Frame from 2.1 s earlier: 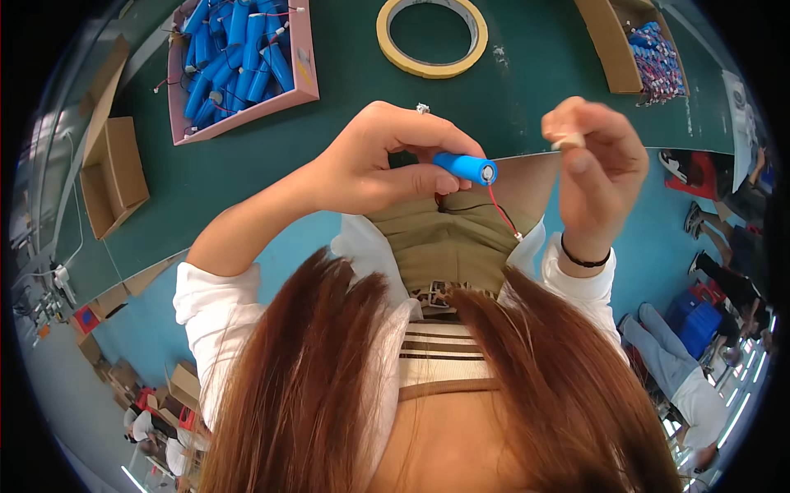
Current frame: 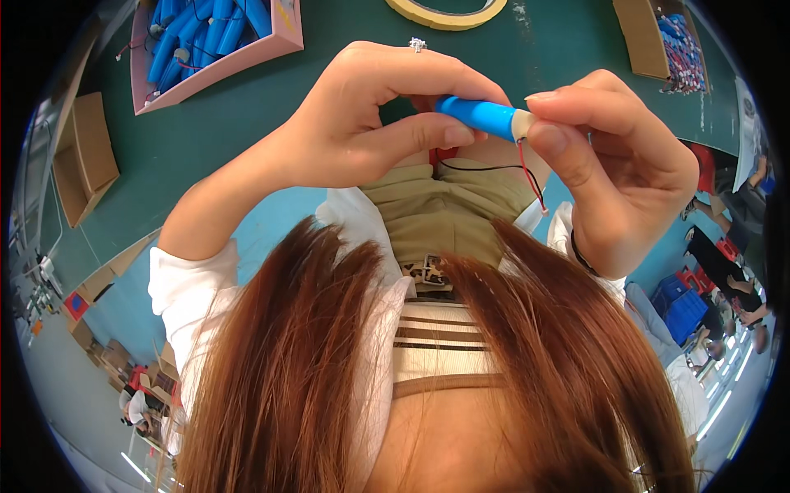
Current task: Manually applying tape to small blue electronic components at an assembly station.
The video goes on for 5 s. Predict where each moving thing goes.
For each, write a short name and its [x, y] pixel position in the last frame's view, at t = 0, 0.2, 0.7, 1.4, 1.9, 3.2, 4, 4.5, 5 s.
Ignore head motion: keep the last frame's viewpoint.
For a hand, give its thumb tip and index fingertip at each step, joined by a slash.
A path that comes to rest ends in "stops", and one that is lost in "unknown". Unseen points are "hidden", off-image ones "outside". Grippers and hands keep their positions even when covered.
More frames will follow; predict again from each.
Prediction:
blue battery with wires: [481, 117] [482, 117] [478, 120] [468, 106] [460, 119] [452, 82] [402, 72] hidden hidden
small piece of masking tape: [522, 124] [522, 126] [509, 129] [488, 100] hidden [456, 73] [406, 47] hidden hidden
roll of yellow masking tape: [446, 4] [446, 4] [446, 4] [446, 4] [446, 4] [446, 4] [446, 4] [446, 4] [454, 94]
left hand: [463, 132]/[499, 107] [455, 141]/[488, 99] [452, 126]/[485, 103] [460, 135]/[478, 104] [456, 131]/[481, 115] [447, 105]/[459, 86] [394, 104]/[415, 78] unknown
right hand: [540, 130]/[537, 101] [537, 133]/[537, 100] [523, 133]/[520, 108] [482, 122]/[499, 103] [498, 132]/[479, 94] [473, 80]/[444, 31] [458, 37]/[360, 60] [493, 34]/outside [504, 114]/[506, 77]

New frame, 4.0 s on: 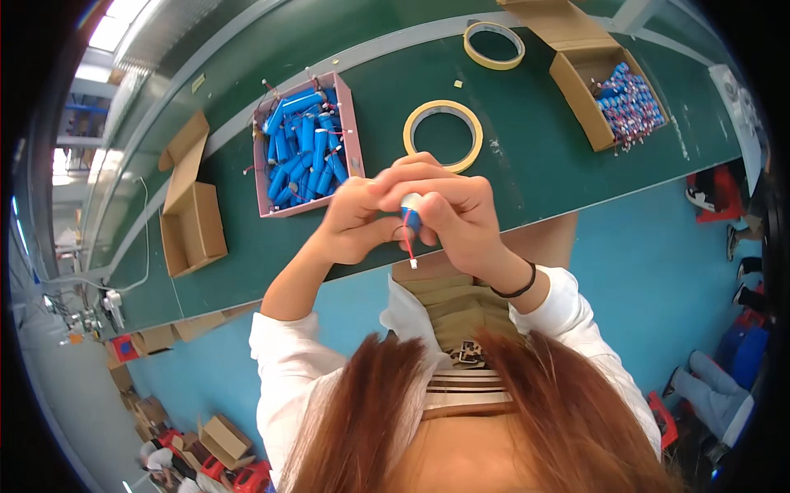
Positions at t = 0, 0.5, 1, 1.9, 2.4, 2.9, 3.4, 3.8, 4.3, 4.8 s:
roll of yellow masking tape: [443, 137] [443, 137] [456, 217] [430, 198] [426, 201] [424, 204] [422, 205] [418, 205] stops
left hand: [412, 229]/[421, 214] [318, 130]/[318, 109] [459, 251]/[451, 231] [455, 246]/[453, 214] [448, 246]/[450, 223] [444, 247]/[447, 226] [442, 247]/[445, 228] stops
right hand: [421, 198]/[392, 209] [481, 168]/[470, 144] [473, 224]/[472, 203] [455, 241]/[469, 232] [453, 246]/[467, 237] [454, 250]/[466, 243] [453, 249]/[463, 243] [453, 245]/[462, 245] [450, 250]/[459, 249] [451, 254]/[461, 250]

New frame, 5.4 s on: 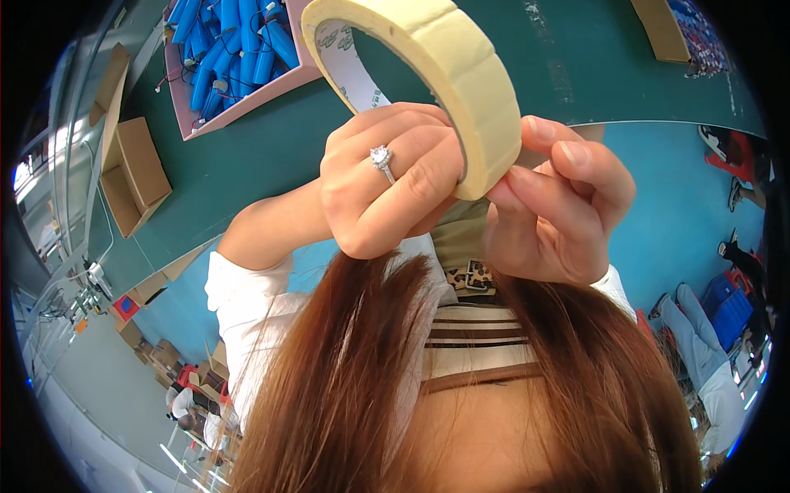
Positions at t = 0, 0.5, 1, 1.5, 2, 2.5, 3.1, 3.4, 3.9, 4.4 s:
left hand: [454, 154]/[467, 127] [454, 149]/[464, 127] [450, 146]/[456, 125] [452, 145]/[462, 125] [463, 147]/[471, 114] [455, 150]/[480, 110] [458, 164]/[478, 130] [455, 161]/[481, 126] [421, 182]/[478, 125] [450, 160]/[480, 111]
right hand: [489, 171]/[507, 170] [484, 163]/[503, 161] [486, 164]/[509, 145] [498, 155]/[508, 139] [508, 150]/[506, 137] [512, 151]/[521, 140] [510, 159]/[530, 149] [508, 158]/[526, 145] [515, 136]/[526, 123] [511, 136]/[528, 122]

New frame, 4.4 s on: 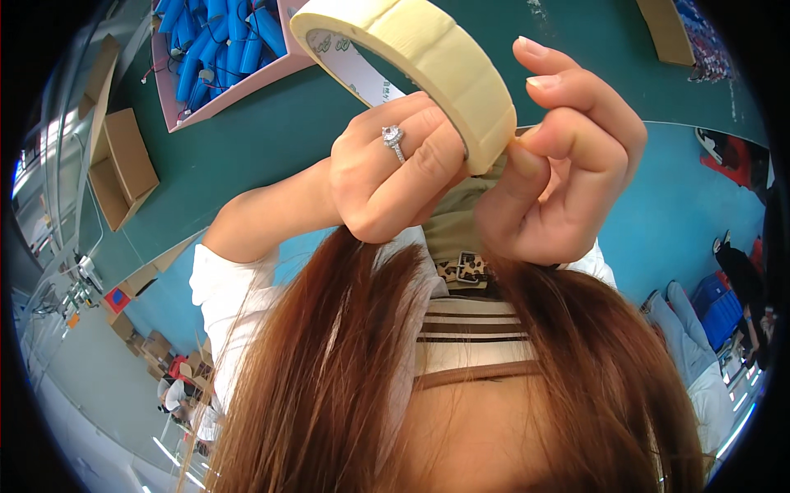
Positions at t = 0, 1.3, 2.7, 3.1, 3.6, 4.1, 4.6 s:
left hand: [444, 153]/[478, 103] [385, 167]/[466, 106] [454, 134]/[475, 97] [454, 133]/[474, 94] [441, 122]/[462, 111] [437, 124]/[464, 108] [465, 126]/[470, 104]
right hand: [512, 132]/[529, 118] [509, 118]/[518, 112] [507, 135]/[527, 133] [508, 127]/[523, 124] [508, 131]/[526, 126] [510, 112]/[514, 99] [518, 110]/[520, 108]

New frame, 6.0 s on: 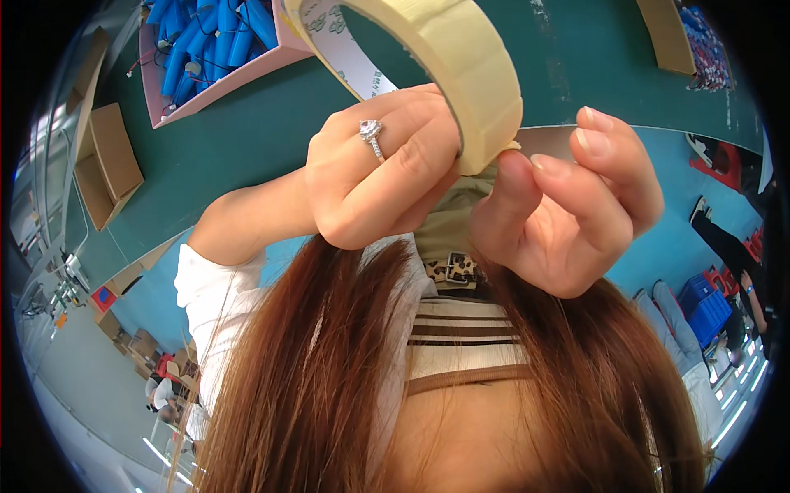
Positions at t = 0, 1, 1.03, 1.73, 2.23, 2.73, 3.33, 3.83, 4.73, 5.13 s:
roll of yellow masking tape: [407, 62] [399, 73] [399, 73] [400, 74] [397, 75] [401, 76] [407, 68] [402, 48] outside outside
small piece of masking tape: hidden hidden hidden hidden hidden hidden hidden [472, 170] [733, 108] hidden
left hand: [440, 124]/[460, 106] [452, 156]/[485, 101] [452, 158]/[484, 102] [458, 167]/[489, 105] [454, 172]/[491, 110] [443, 171]/[486, 113] [403, 167]/[458, 118] [430, 119]/[470, 79] [456, 15]/outside [483, 55]/[519, 35]
right hand: [500, 135]/[544, 147] [503, 168]/[526, 171] [504, 170]/[527, 173] [506, 164]/[534, 188] [511, 166]/[526, 186] [505, 178]/[526, 180] [520, 136]/[528, 143] [512, 130]/[525, 149] unknown

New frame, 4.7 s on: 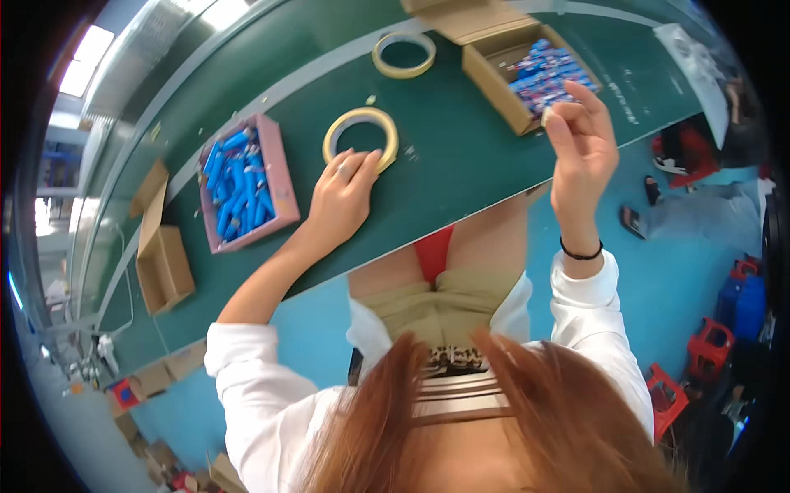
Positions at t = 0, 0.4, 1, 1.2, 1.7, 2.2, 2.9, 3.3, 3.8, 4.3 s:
small piece of masking tape: [547, 117] [570, 41] [550, 9] [555, 11] [553, 12] outside outside outside [373, 172] [419, 225]
blue battery with wires: hidden hidden hidden hidden hidden hidden [587, 12] [528, 28] [407, 230] [416, 236]
left hand: [371, 178]/[377, 156] [383, 201]/[392, 182] [396, 223]/[416, 214] [392, 222]/[411, 212] [391, 220]/[408, 206] [387, 216]/[404, 202] [387, 217]/[404, 205] [389, 214]/[402, 201] [412, 243]/[422, 215] [412, 246]/[424, 230]
right hand: [549, 116]/[565, 85] [570, 45]/[570, 30] [544, 43]/[552, 43] [551, 47]/[559, 48] [544, 40]/[554, 43] [543, 44]/[555, 37] [600, 11]/outside [555, 31]/[572, 37] [431, 232]/[437, 218] [429, 226]/[423, 199]

